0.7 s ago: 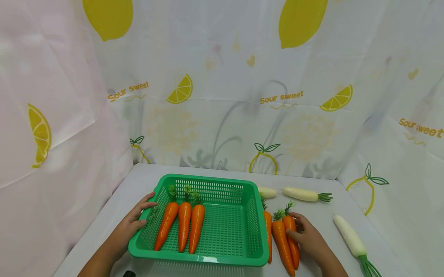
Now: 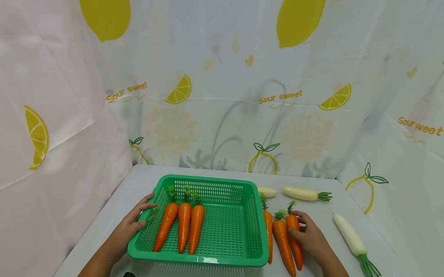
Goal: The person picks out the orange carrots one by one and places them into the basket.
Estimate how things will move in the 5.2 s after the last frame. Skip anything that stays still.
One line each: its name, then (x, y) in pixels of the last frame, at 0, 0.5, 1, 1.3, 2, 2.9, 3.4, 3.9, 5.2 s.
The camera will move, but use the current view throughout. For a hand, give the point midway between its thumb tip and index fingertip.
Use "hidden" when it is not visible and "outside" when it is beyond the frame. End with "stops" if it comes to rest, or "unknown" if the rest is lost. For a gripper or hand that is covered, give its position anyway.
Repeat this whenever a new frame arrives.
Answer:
orange carrot: (296, 240) (295, 240) (295, 240) (294, 240) (294, 238) (286, 232) (282, 226) (274, 222) (250, 210)
right hand: (285, 221) (286, 220) (286, 220) (287, 220) (286, 218) (279, 212) (275, 206) (267, 202) (243, 191)

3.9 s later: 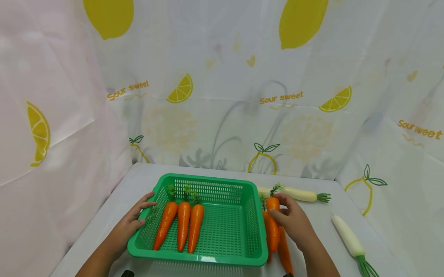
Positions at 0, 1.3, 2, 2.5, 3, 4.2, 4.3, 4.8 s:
orange carrot: (273, 222) (250, 210) (240, 205) (234, 204) (226, 203) (212, 210) (210, 211) (207, 215)
right hand: (267, 202) (243, 191) (232, 186) (227, 186) (219, 186) (201, 196) (200, 196) (199, 201)

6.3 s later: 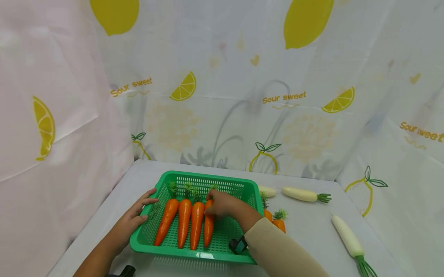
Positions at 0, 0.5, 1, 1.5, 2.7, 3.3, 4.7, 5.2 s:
right hand: (201, 208) (201, 209) (200, 207) (203, 197) (227, 194) (246, 195) (267, 208) (272, 212)

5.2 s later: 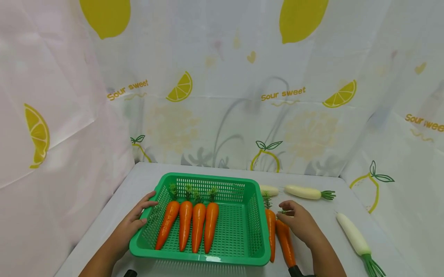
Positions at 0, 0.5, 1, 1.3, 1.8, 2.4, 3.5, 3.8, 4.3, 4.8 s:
right hand: (274, 211) (274, 217) (274, 222) (273, 223) (274, 225) (276, 222) (277, 220) (278, 220) (277, 218) (277, 214)

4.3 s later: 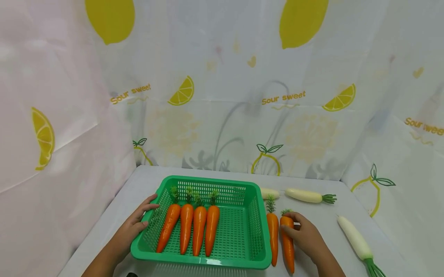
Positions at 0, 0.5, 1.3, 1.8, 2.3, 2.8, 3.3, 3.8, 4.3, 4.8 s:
orange carrot: (287, 242) (288, 238) (279, 224) (270, 218) (264, 214) (256, 210) (248, 207) (239, 207) (234, 208) (231, 209)
right hand: (278, 221) (278, 217) (272, 202) (263, 196) (256, 192) (248, 189) (239, 187) (232, 188) (227, 192) (224, 193)

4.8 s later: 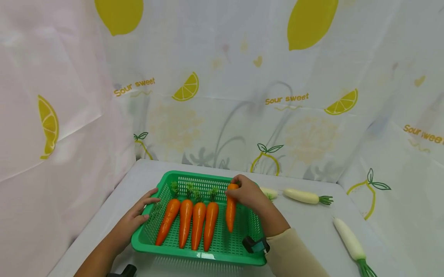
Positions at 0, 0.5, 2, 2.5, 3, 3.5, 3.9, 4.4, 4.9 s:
orange carrot: (231, 206) (224, 211) (223, 221) (223, 225) stops
right hand: (224, 190) (216, 194) (214, 206) (214, 208) (214, 209) (215, 211) (214, 210) (215, 206) (221, 198)

